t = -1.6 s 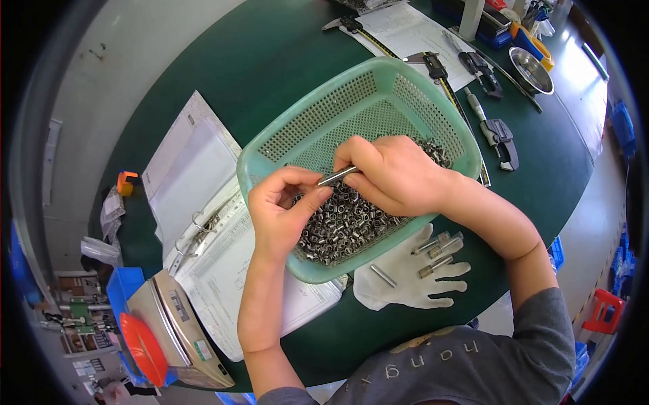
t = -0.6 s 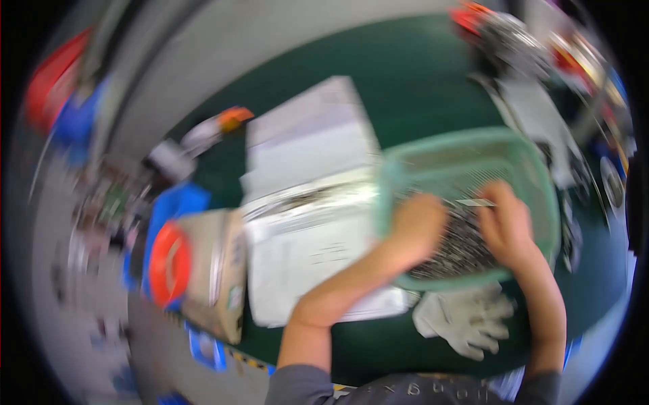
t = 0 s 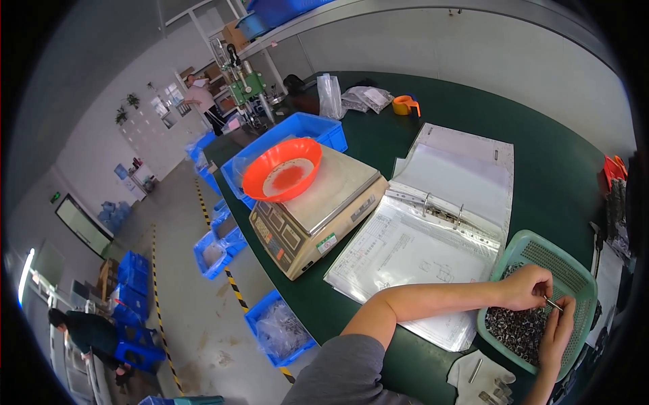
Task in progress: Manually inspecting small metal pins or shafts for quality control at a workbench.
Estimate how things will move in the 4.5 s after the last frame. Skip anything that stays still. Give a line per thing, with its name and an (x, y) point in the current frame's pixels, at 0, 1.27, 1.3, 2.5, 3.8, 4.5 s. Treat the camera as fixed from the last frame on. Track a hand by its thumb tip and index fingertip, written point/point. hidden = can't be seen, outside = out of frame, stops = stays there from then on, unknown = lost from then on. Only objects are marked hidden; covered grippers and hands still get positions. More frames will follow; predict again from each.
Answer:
steel gauge pin: (554, 305) (546, 304) (545, 303) (540, 299) (528, 310) (541, 304)
left hand: (541, 306)/(544, 296) (535, 308)/(542, 298) (534, 306)/(541, 297) (527, 298)/(528, 291) (523, 306)/(532, 298) (490, 323)/(494, 323)
right hand: (558, 309)/(558, 305) (546, 313)/(552, 303) (543, 313)/(550, 302) (539, 306)/(542, 311) (523, 318)/(533, 318) (540, 313)/(548, 306)

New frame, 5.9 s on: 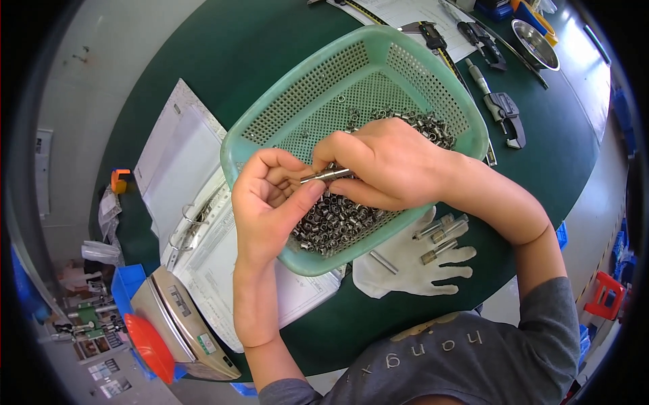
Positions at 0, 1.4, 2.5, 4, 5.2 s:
steel gauge pin: (327, 175) (333, 163) (334, 166) (337, 163) (330, 167)
left hand: (316, 186)/(304, 167) (308, 177)/(305, 163) (305, 185)/(295, 184) (324, 220)/(322, 217) (318, 178)/(312, 159)
right hand: (338, 189)/(339, 161) (347, 164)/(348, 142) (347, 172)/(346, 150) (345, 173)/(342, 149) (339, 176)/(339, 149)

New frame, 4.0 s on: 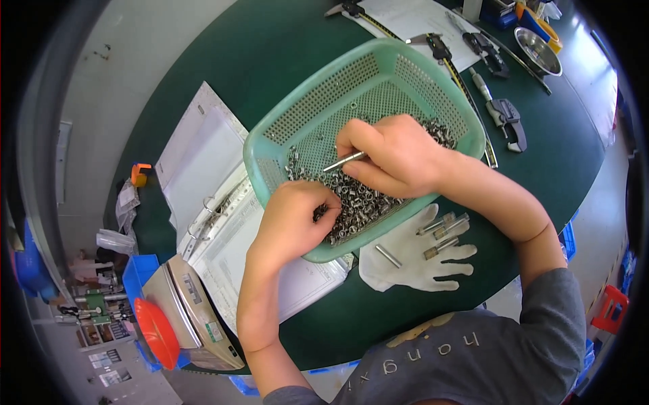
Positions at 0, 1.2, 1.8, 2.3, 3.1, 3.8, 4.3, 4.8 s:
steel gauge pin: (346, 160) (340, 163) (331, 143) (333, 144) (337, 155) (332, 187) (332, 146) (335, 168)
left hand: (335, 214)/(332, 211) (329, 173)/(324, 156) (295, 157)/(294, 152) (307, 153)/(308, 149) (328, 228)/(326, 217) (322, 203)/(313, 193) (310, 197)/(299, 189) (317, 204)/(314, 197)
right hand: (353, 169)/(351, 147) (348, 173)/(349, 148) (354, 142)/(349, 130) (351, 142)/(351, 136) (344, 155)/(358, 148) (339, 192)/(357, 184) (348, 135)/(341, 150) (345, 156)/(347, 163)

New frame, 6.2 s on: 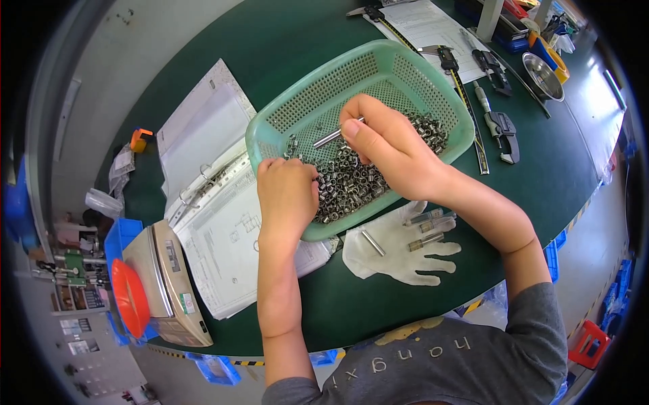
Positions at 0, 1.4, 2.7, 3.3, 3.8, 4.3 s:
steel gauge pin: (336, 135) (337, 148) (340, 135) (335, 150) stops
left hand: (310, 182)/(313, 177) (327, 165)/(320, 147) (311, 182)/(315, 176) (322, 173)/(312, 158) (313, 167)/(304, 151) (316, 168)/(310, 152)
right hand: (346, 125)/(346, 129) (339, 157)/(336, 141) (349, 144)/(346, 124) (341, 159)/(341, 137) (348, 151)/(346, 132) (343, 155)/(342, 139)

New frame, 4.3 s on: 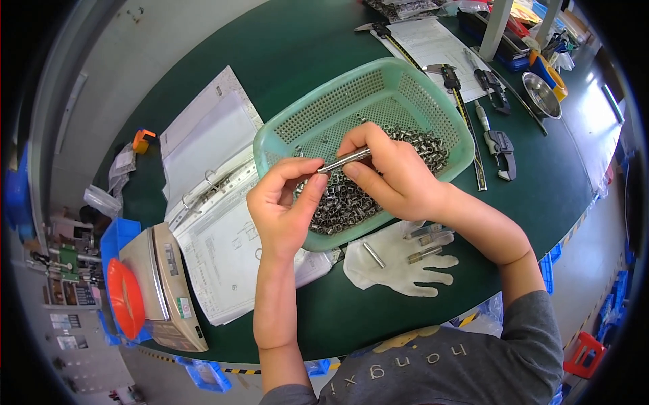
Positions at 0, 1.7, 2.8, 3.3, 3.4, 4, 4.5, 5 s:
steel gauge pin: (344, 160) (355, 123) (343, 166) (346, 140) (351, 129) (349, 131) stops
left hand: (324, 180)/(319, 164) (327, 182)/(326, 176) (332, 179)/(325, 168) (322, 165)/(320, 163) (319, 174)/(321, 169) (313, 179)/(319, 178) (308, 181)/(313, 177) (318, 186)/(322, 182)
right hand: (350, 169)/(350, 153) (367, 130)/(378, 133) (348, 163)/(363, 160) (356, 148)/(353, 135) (362, 136)/(361, 125) (360, 138)/(362, 126) stops

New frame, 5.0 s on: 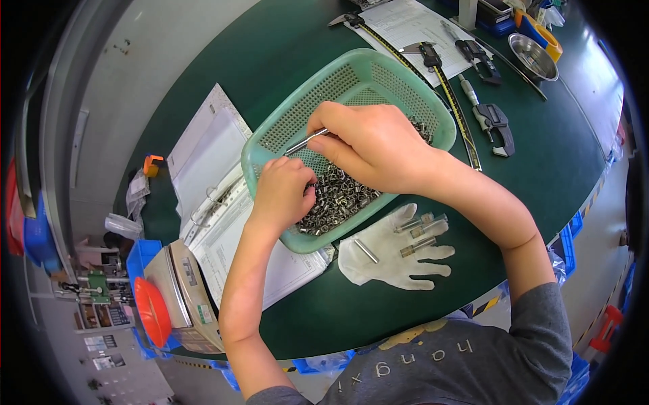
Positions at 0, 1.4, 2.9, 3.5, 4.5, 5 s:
steel gauge pin: (306, 142) (313, 169) (318, 156) (323, 149) (326, 117) (346, 113)
left hand: (309, 189)/(312, 184) (298, 185)/(292, 172) (314, 172)/(305, 160) (299, 221)/(297, 212) (330, 136)/(311, 136) (336, 143)/(314, 144)
right hand: (316, 147)/(324, 134) (324, 172)/(327, 156) (316, 151)/(337, 153) (322, 151)/(343, 147) (330, 108)/(349, 117) (351, 101)/(365, 111)

